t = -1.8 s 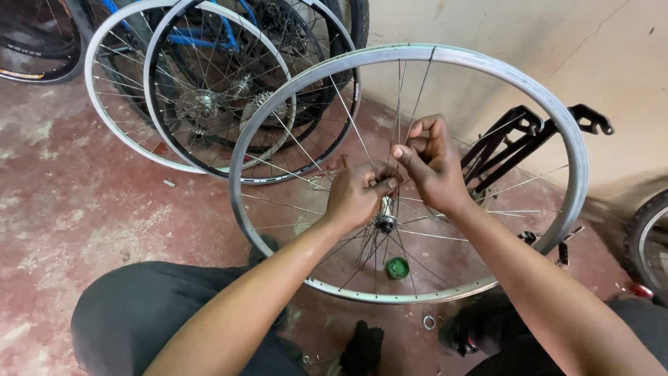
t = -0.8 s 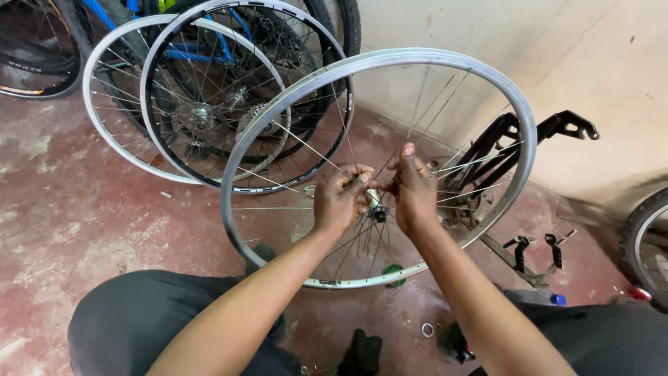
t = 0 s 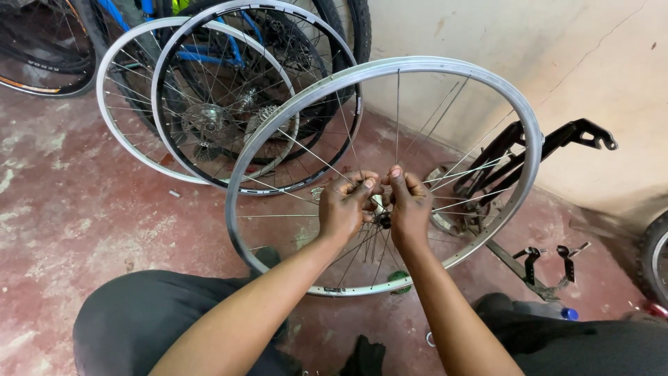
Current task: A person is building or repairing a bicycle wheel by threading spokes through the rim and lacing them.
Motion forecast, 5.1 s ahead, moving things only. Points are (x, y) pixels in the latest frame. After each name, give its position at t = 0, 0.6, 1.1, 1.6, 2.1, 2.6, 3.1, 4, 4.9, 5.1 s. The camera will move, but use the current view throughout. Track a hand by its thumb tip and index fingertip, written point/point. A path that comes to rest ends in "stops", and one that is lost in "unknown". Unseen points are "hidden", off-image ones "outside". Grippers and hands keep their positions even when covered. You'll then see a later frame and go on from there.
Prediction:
partly laced silver bicycle wheel: (384, 183) (381, 205) (390, 204) (367, 208) (364, 233) (365, 225) (364, 223) (367, 223) (369, 229) (369, 229)
left hand: (370, 181)/(377, 176) (369, 194)/(367, 194) (333, 117)/(299, 79) (357, 182)/(346, 189) (386, 209)/(358, 239) (401, 181)/(396, 171) (381, 202)/(379, 175) (382, 192)/(374, 170) (386, 202)/(376, 184) (387, 202)/(374, 184)
right hand: (397, 168)/(385, 182) (404, 170)/(397, 192) (385, 183)/(386, 204) (397, 175)/(399, 196) (388, 206)/(384, 206) (381, 204)/(386, 214) (382, 208)/(382, 203) (384, 222)/(384, 219) stops

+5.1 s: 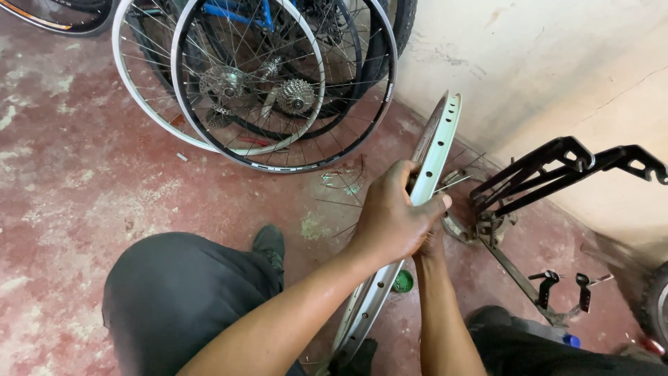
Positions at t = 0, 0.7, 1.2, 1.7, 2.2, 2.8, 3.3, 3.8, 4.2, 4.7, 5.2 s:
left hand: (443, 201)/(426, 179) (438, 203)/(423, 180) (439, 212)/(429, 193) (432, 220)/(427, 203) (430, 222)/(420, 198) (423, 223)/(406, 207) (428, 231)/(411, 207) (427, 230)/(408, 208) (424, 231)/(408, 209) (428, 242)/(415, 210) (429, 236)/(423, 213)
right hand: (408, 210)/(406, 210) (414, 216)/(411, 217) (418, 191)/(413, 195) (424, 205)/(428, 211) (425, 208)/(424, 212) (429, 211)/(424, 210) (422, 209)/(414, 205) (421, 212)/(415, 208) (421, 213)/(416, 209) (432, 236)/(422, 203) (458, 200)/(419, 197)

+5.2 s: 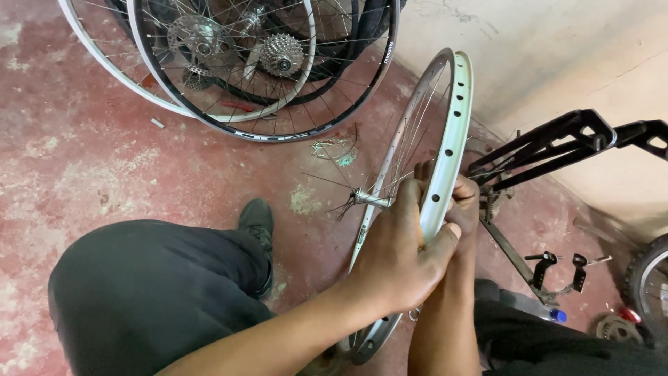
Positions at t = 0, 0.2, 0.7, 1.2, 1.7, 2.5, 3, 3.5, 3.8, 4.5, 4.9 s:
partly laced silver bicycle wheel: (399, 203) (398, 204) (395, 207) (396, 223) (403, 224) (401, 217) (401, 218) (402, 218) (403, 218) (401, 217) (398, 214)
small metal spoke nipple: hidden hidden hidden hidden hidden (487, 216) (474, 218) (466, 222) stops
left hand: (446, 230)/(438, 204) (444, 233)/(441, 194) (448, 239)/(439, 210) (460, 245)/(440, 182) (454, 260)/(441, 207) (454, 259)/(444, 219) (460, 260)/(449, 223) (470, 266)/(455, 228) (474, 267)/(456, 229) (478, 263)/(461, 225) (466, 258)/(455, 221)
right hand: (472, 184)/(426, 179) (492, 190)/(423, 174) (458, 187)/(455, 162) (532, 143)/(573, 127) (516, 237)/(526, 221) (500, 233)/(503, 222) (485, 236)/(480, 224) (480, 238)/(474, 226) (474, 238)/(469, 228) (480, 236)/(478, 232) (478, 235)/(481, 231)

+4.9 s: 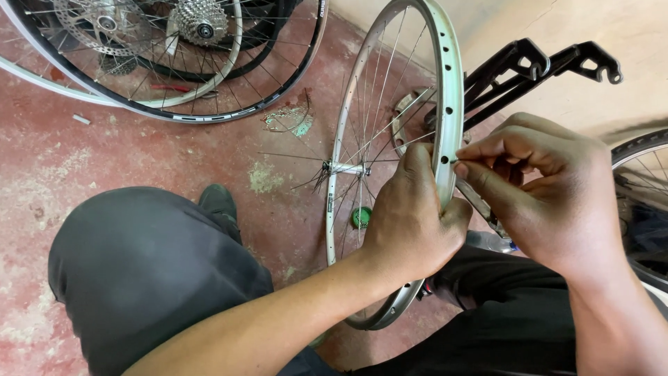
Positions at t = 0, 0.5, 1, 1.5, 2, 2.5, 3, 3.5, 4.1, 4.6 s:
partly laced silver bicycle wheel: (382, 167) (382, 167) (382, 167) (382, 168) (390, 167) (390, 160) (382, 157) (352, 148) (344, 137) (355, 133)
small metal spoke nipple: (454, 161) (447, 159) hidden hidden hidden hidden hidden hidden (434, 128) (438, 122)
left hand: (453, 198)/(439, 164) (461, 195)/(441, 165) (461, 204)/(443, 160) (461, 201)/(447, 165) (444, 201)/(455, 178) (432, 163)/(437, 154) (432, 155)/(445, 146) (416, 140)/(423, 132) (413, 134)/(414, 121) (416, 135)/(418, 129)
right hand: (463, 172)/(466, 167) (462, 169)/(457, 164) (465, 181)/(459, 173) (464, 171)/(461, 169) (459, 178)/(459, 170) (457, 164)/(461, 164) (454, 161)/(457, 152) (441, 149)/(441, 144) (436, 141)/(445, 130) (441, 131)/(452, 118)

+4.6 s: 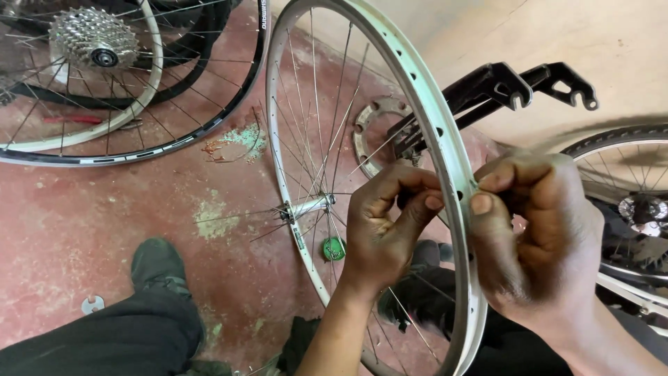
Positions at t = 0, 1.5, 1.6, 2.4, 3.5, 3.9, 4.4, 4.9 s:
partly laced silver bicycle wheel: (363, 193) (402, 193) (402, 192) (408, 199) stops
small metal spoke nipple: (474, 185) (503, 204) (505, 203) (496, 210) (495, 221) (497, 218) (490, 218) (486, 217)
left hand: (443, 197)/(445, 189) (453, 217)/(456, 210) (453, 218)/(458, 209) (450, 220)/(456, 222) (459, 229)/(459, 229) (460, 229)/(460, 232) (460, 227)/(446, 223) (499, 287)/(460, 222)
right hand: (478, 195)/(496, 183) (514, 217)/(535, 211) (515, 217)/(537, 210) (505, 224)/(531, 213) (502, 238)/(526, 233) (506, 238)/(531, 228) (496, 233)/(524, 225) (495, 229)/(519, 221)

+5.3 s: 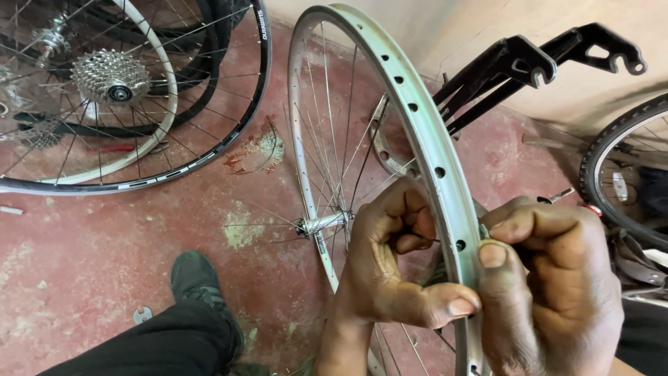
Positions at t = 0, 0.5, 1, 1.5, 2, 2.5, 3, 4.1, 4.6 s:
partly laced silver bicycle wheel: (378, 209) (374, 212) (353, 215) (334, 213) (329, 213) (329, 214) (330, 216) (341, 220) (342, 223)
small metal spoke nipple: (483, 231) (484, 222) (461, 241) (453, 246) (450, 248) (445, 251) (444, 249) hidden hidden
left hand: (458, 304)/(441, 229) (452, 297)/(440, 238) (448, 292)/(440, 238) (445, 292)/(435, 244) (443, 294)/(435, 244) (453, 294)/(433, 256) (449, 296)/(438, 254) (460, 305)/(447, 271) (460, 307)/(453, 274)
right hand: (496, 246)/(509, 233) (496, 242)/(501, 228) (466, 259)/(468, 250) (464, 261)/(459, 255) (462, 259)/(454, 251) (457, 268)/(463, 263) (468, 277)/(453, 252) (469, 273)/(459, 266) (475, 275)/(459, 267)

